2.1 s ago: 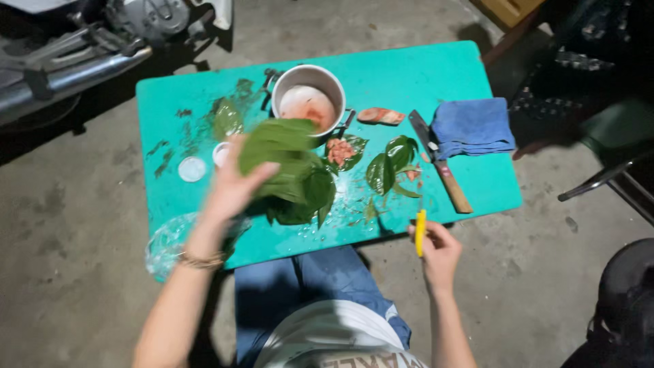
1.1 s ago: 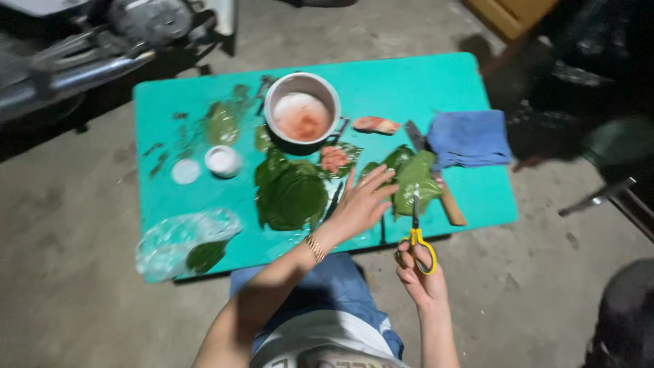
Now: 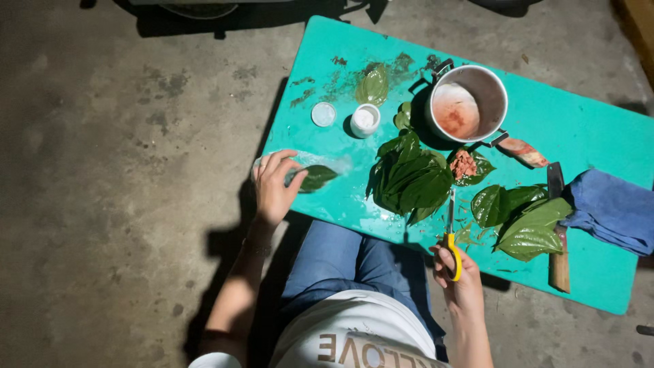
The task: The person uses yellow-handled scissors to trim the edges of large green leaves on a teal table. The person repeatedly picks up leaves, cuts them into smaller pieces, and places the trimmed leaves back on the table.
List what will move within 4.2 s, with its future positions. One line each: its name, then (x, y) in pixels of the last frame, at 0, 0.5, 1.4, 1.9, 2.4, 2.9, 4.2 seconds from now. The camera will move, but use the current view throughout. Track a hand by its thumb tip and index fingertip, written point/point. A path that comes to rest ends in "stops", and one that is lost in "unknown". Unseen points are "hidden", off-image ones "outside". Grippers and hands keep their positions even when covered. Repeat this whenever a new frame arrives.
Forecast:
yellow-handled scissors: (451, 237) (462, 234) (462, 236) (343, 172) (346, 152) (351, 155) (572, 319)
small green leaf: (315, 178) (323, 183) (314, 208) (323, 214) (318, 210) (284, 190) (568, 222)
clear plastic bag: (301, 167) (311, 161) (305, 176) (299, 180) (294, 183) (290, 170) (315, 190)
left hand: (302, 176)/(297, 170) (315, 178)/(308, 167) (320, 222)/(320, 207) (321, 237)/(324, 216) (306, 224)/(299, 215) (267, 190)/(268, 189) (545, 221)/(551, 201)
right hand: (442, 250)/(435, 249) (454, 248)/(446, 246) (451, 247)/(444, 244) (336, 186)/(330, 185) (336, 164)/(333, 166) (341, 168)/(338, 172) (552, 325)/(545, 318)

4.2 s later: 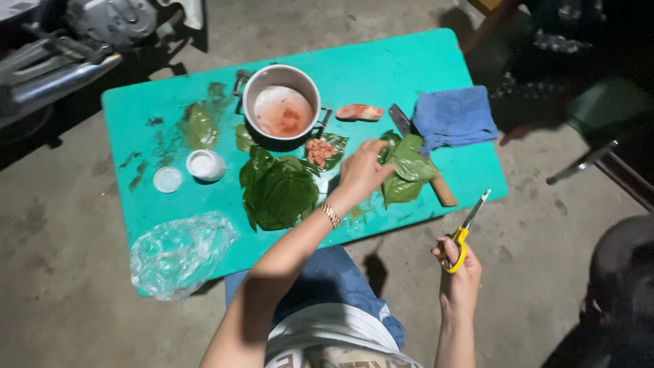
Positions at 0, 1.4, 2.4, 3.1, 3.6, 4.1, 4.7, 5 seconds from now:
yellow-handled scissors: (462, 232) (371, 225) (357, 213) (331, 201) (341, 217) (331, 207) (342, 205) (347, 206)
small green leaf: (411, 159) (420, 173) stops
heart-shaped green leaf: hidden (295, 187) (294, 168) (287, 181) (289, 186) (284, 188) (245, 174) (155, 136)
left hand: (396, 167)/(392, 148) (298, 196)/(287, 194) (285, 164)/(286, 156) (287, 188)/(279, 158) (282, 196)/(280, 168) (276, 194)/(272, 167) (235, 182)/(226, 157) (144, 139)/(136, 127)
right hand: (450, 245)/(445, 241) (366, 241)/(360, 239) (354, 230)/(350, 229) (341, 221)/(346, 212) (361, 229)/(349, 233) (355, 212)/(341, 235) (363, 216)/(346, 229) (361, 216)/(348, 226)

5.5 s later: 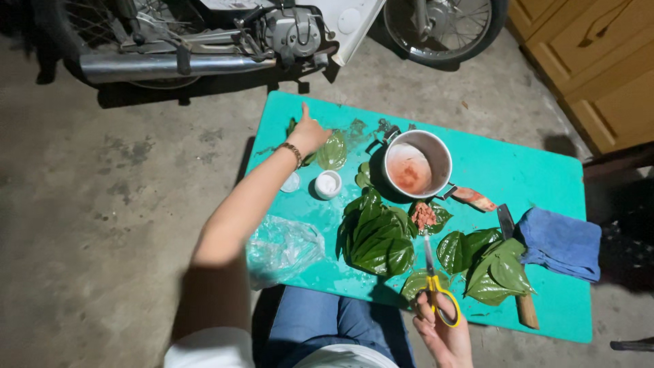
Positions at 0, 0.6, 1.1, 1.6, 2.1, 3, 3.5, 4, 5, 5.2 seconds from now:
yellow-handled scissors: (432, 278) (456, 292) (445, 283) (356, 196) (346, 190) (362, 196) (362, 278) stops
pointed green leaf: hidden hidden (436, 267) (292, 337) (293, 307) (295, 256) (282, 274) (267, 296) stops
left hand: (322, 136)/(324, 134) (404, 259)/(404, 244) (402, 254)/(390, 255) (319, 278)/(310, 276) (329, 273)/(318, 237) (311, 247)/(314, 236) (319, 247)/(317, 227) (320, 251)/(318, 234) stops
right hand: (440, 295)/(424, 299) (462, 310)/(445, 310) (444, 298)/(440, 300) (362, 207)/(369, 198) (360, 193)/(362, 191) (372, 216)/(381, 210) (372, 295)/(364, 297) (363, 294)/(361, 297) stops

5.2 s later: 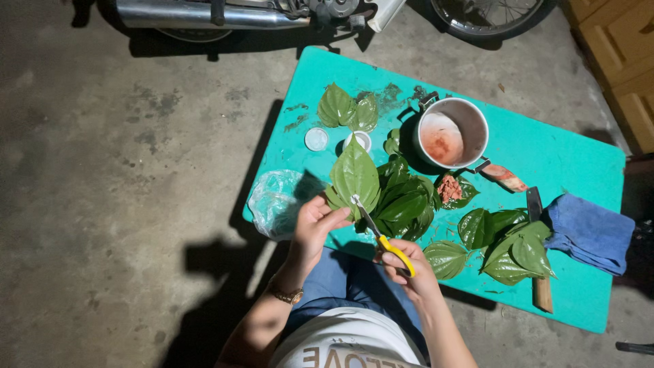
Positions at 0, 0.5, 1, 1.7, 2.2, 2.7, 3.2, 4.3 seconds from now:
yellow-handled scissors: (381, 239) (401, 234) (416, 238) (439, 251) (422, 259) (424, 257) (428, 254) (435, 251)
pointed green leaf: (355, 177) (331, 155) (317, 98) (327, 100) stops
large green leaf: hidden hidden hidden (370, 198) (362, 178) (427, 182) (436, 185) (362, 147)
left hand: (346, 210)/(349, 195) (327, 183)/(325, 163) (310, 108)/(298, 98) (365, 213)/(360, 207) (350, 202)/(352, 190) (397, 208)/(400, 188) (404, 212)/(411, 194) (345, 177)/(346, 160)
right hand: (386, 256)/(379, 256) (395, 249)/(394, 251) (409, 253)/(406, 254) (431, 264)/(429, 263) (419, 273)/(416, 271) (433, 276)/(421, 267) (440, 272)/(426, 268) (445, 267)/(428, 269)

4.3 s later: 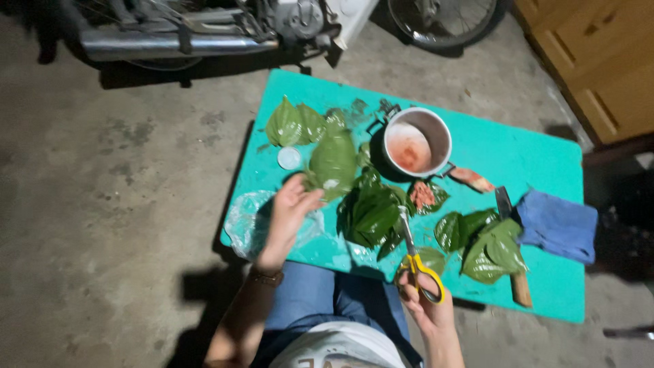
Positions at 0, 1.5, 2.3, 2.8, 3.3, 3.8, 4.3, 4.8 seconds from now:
yellow-handled scissors: (414, 258) (445, 269) (434, 271) (429, 269) (423, 271) (420, 271) (412, 265) (419, 267)
large green leaf: (332, 164) (264, 148) stops
glossy light green leaf: hidden (393, 206) (393, 196) (381, 188) (382, 191) (370, 180) stops
left hand: (319, 193)/(319, 177) (393, 215)/(390, 190) (394, 212)/(384, 186) (377, 206)/(365, 197) (377, 206)/(368, 197) (377, 220)/(367, 179) (380, 219)/(376, 209) (381, 215)/(378, 199)
right hand: (425, 274)/(409, 277) (447, 287)/(434, 285) (434, 289)/(424, 283) (427, 284)/(419, 278) (432, 288)/(418, 285) (422, 287)/(412, 282) (414, 283)/(407, 274) (414, 283)/(411, 280)

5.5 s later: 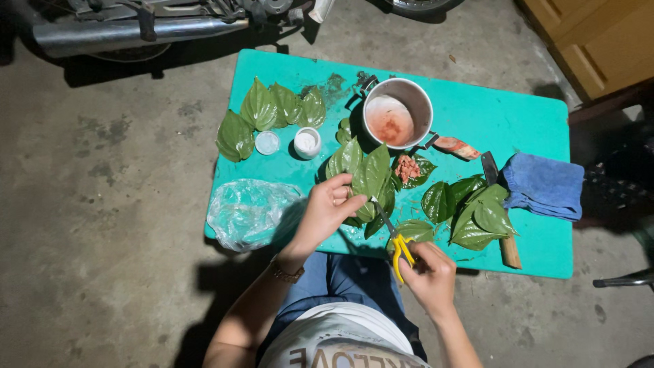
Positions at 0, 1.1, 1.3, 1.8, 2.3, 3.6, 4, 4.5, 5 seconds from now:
yellow-handled scissors: (395, 237) (396, 244) (396, 244) (393, 246) (393, 242) (403, 236) (399, 245) (404, 252) (396, 253)
narrow green leaf: (372, 179) (375, 184) (372, 183) (371, 179) (355, 171) (302, 74) stops
glossy light green leaf: (344, 160) (344, 160) (344, 160) (344, 160) (344, 160) (344, 160) (347, 161) (347, 170) (344, 175)
left hand: (363, 199)/(362, 184) (361, 204)/(364, 194) (358, 201)/(362, 189) (358, 202)/(362, 189) (342, 192)/(347, 181) (317, 136)/(316, 134) (341, 174)/(326, 159) (328, 168)/(321, 167) (339, 192)/(342, 180)
right hand: (402, 258)/(409, 251) (418, 255)/(402, 272) (419, 254)/(404, 274) (405, 258)/(393, 255) (410, 254)/(393, 265) (407, 251)/(396, 255) (403, 262)/(392, 264) (408, 267)/(397, 271) (407, 269)/(397, 270)

